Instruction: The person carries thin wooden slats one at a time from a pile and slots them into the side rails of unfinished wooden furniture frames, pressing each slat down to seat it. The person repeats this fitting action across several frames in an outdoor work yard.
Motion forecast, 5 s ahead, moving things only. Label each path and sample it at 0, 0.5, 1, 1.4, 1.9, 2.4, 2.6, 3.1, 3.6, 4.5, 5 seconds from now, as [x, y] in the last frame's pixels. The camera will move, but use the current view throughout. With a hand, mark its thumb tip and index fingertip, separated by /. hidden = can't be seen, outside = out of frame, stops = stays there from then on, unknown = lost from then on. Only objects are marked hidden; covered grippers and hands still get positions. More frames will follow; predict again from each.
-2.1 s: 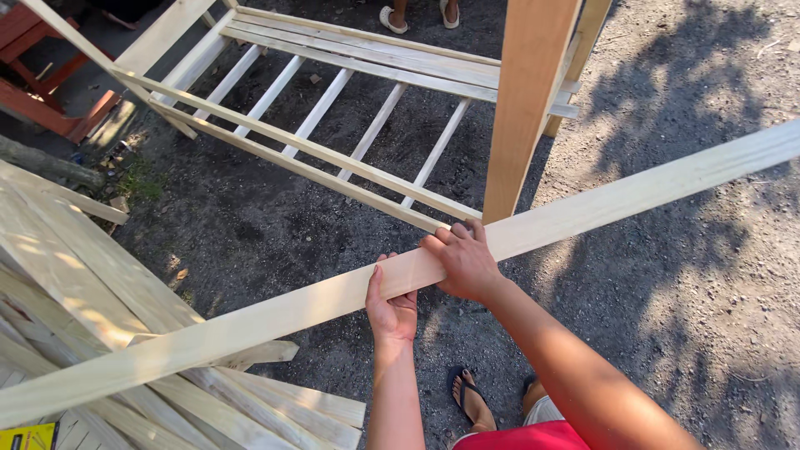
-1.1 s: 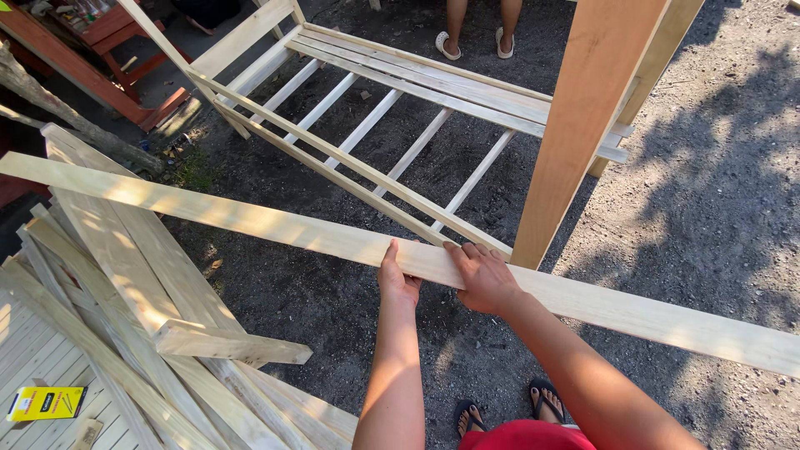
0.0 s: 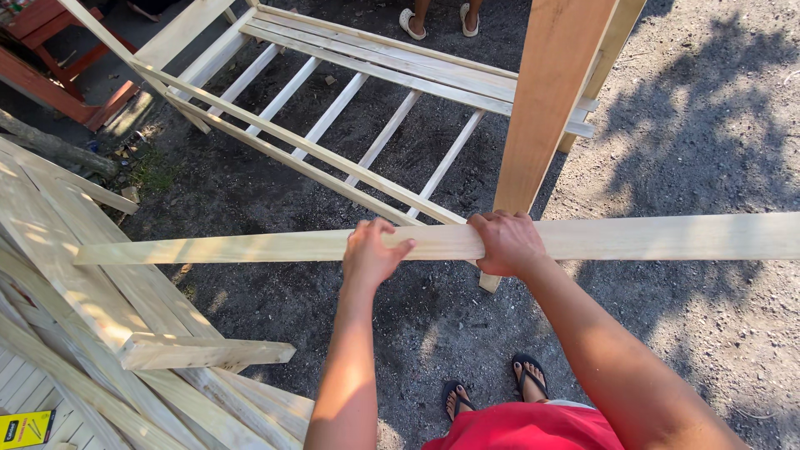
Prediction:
long pale wooden slat: [419, 243] [458, 250] [471, 230] [514, 222] [562, 250] [547, 272] [545, 271] [558, 256] [592, 230] [653, 246] [589, 294]
left hand: [415, 245]/[389, 230] [472, 274]/[471, 226] [497, 250]/[486, 216] [598, 237]/[576, 198] [713, 271]/[673, 206] [593, 223]/[572, 237] [591, 224]/[560, 244] [568, 234]/[545, 249] [592, 198]/[582, 212] [645, 222]/[628, 239] [590, 267]/[580, 275]
right hand: [484, 260]/[476, 229] [504, 269]/[493, 233] [537, 217]/[560, 175] [609, 217]/[615, 198] [573, 262]/[587, 247] [579, 251]/[581, 240] [577, 251]/[581, 238] [636, 216]/[638, 210] [677, 184]/[680, 178] [639, 189]/[641, 180] [608, 271]/[616, 280]

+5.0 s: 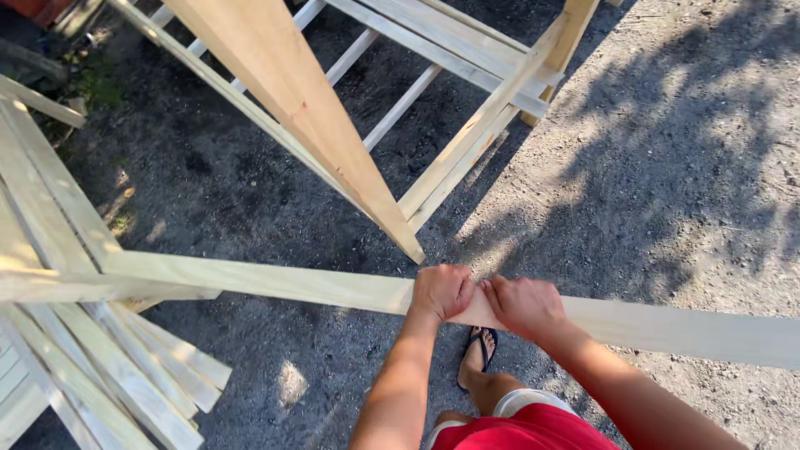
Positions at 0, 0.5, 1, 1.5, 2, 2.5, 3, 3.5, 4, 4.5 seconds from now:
long pale wooden slat: [462, 304] [491, 346] [638, 376] [776, 368] [740, 287] [578, 219] [494, 158] [472, 137] [454, 118] [449, 115]
left hand: [471, 276]/[462, 282] [467, 298]/[455, 314] [651, 353]/[635, 358] [663, 297]/[623, 276] [629, 259]/[584, 242] [539, 215]/[496, 206] [518, 169]/[516, 176] [478, 144]/[476, 148] [513, 167]/[509, 165] [480, 146]/[476, 150]
right hand: [483, 285]/[496, 293] [518, 327]/[527, 329] [654, 360]/[660, 361] outside [739, 286]/[770, 301] [556, 208]/[571, 219] [489, 149]/[504, 155] [493, 139]/[490, 132] [488, 130]/[490, 137] [499, 150]/[493, 146]

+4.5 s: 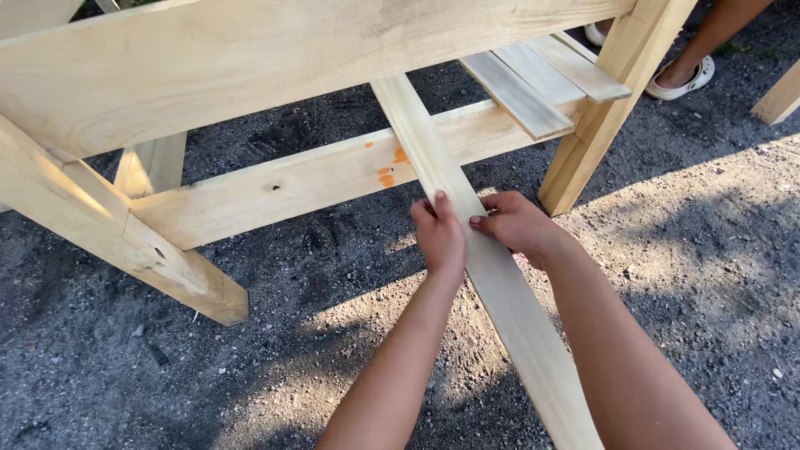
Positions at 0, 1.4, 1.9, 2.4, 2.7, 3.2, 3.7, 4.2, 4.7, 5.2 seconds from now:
long pale wooden slat: [402, 106] [389, 81] [403, 72] [422, 59] [411, 18] [378, 1] outside outside outside outside
left hand: [439, 191]/[435, 200] [481, 251]/[476, 252] [489, 275]/[481, 275] [458, 207]/[457, 218] [447, 150]/[443, 162] [417, 191]/[420, 202] [425, 163]/[425, 185] [415, 131]/[414, 165] [410, 120]/[398, 101] [411, 89]/[404, 96]
right hand: [469, 215]/[468, 209] [502, 236]/[498, 242] [489, 210]/[485, 231] [494, 227]/[496, 242] [495, 242]/[502, 276] [437, 181]/[435, 202] [455, 194]/[461, 186] [417, 200]/[443, 163] [415, 145]/[432, 113] [427, 144]/[438, 112]

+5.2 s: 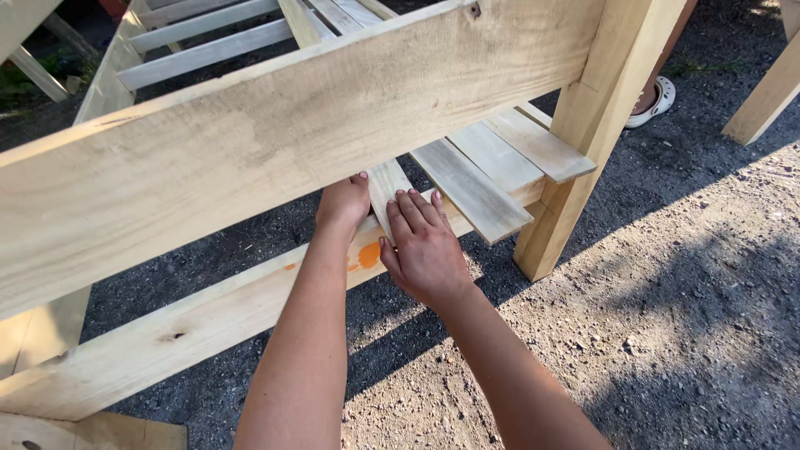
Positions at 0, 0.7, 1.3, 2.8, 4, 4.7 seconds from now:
long pale wooden slat: [308, 31] [306, 28] [306, 26] [300, 29] [238, 55] [238, 55]
left hand: [363, 170]/[359, 174] [373, 180]/[379, 198] [383, 186]/[377, 202] [360, 184]/[361, 193] [324, 312]/[291, 265] [81, 398]/[20, 390]
right hand: [384, 239]/[392, 201] [399, 242]/[396, 210] [404, 238]/[397, 208] [404, 227]/[404, 200] [367, 321]/[364, 256] [114, 415]/[104, 360]

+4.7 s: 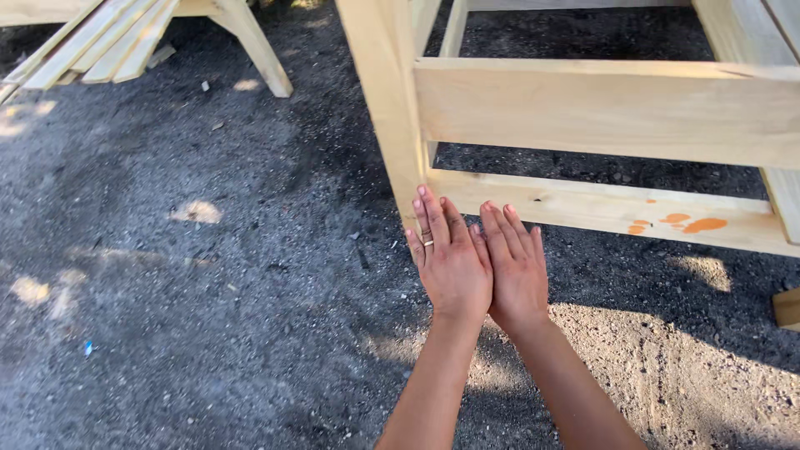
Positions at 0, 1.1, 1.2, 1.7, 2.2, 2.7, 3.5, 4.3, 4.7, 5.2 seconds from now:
long pale wooden slat with a knot: hidden outside outside outside outside outside outside outside [230, 79] [269, 144]
left hand: [474, 228]/[440, 201] outside [28, 64]/outside outside [139, 55]/[125, 46] [196, 132]/[167, 114] [198, 113]/[185, 112] [184, 156]/[187, 161] [269, 203]/[274, 208] [320, 373]/[342, 352]
right hand: [479, 248]/[490, 211] [30, 108]/outside [80, 110]/outside outside [136, 23]/outside [184, 75]/[183, 43] [183, 81]/[234, 75] [215, 200]/[257, 177] [243, 285]/[301, 243] [264, 239]/[312, 198]

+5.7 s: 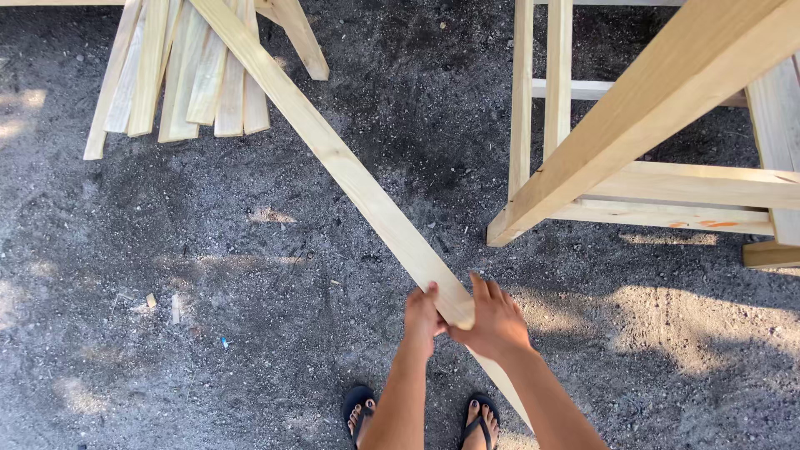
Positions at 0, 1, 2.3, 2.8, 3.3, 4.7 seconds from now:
long pale wooden slat with a knot: [422, 265] [534, 376] [752, 409] outside [762, 368] [718, 242]
left hand: [432, 285]/[436, 285] [494, 334]/[486, 335] [692, 369]/[689, 357] [778, 355]/[775, 356] [721, 315]/[728, 316] [720, 272]/[717, 271]
right hand: [455, 332]/[478, 273] [548, 428]/[548, 361] [706, 413]/[727, 373] [772, 397]/outside [775, 427]/outside [756, 316]/[784, 294]

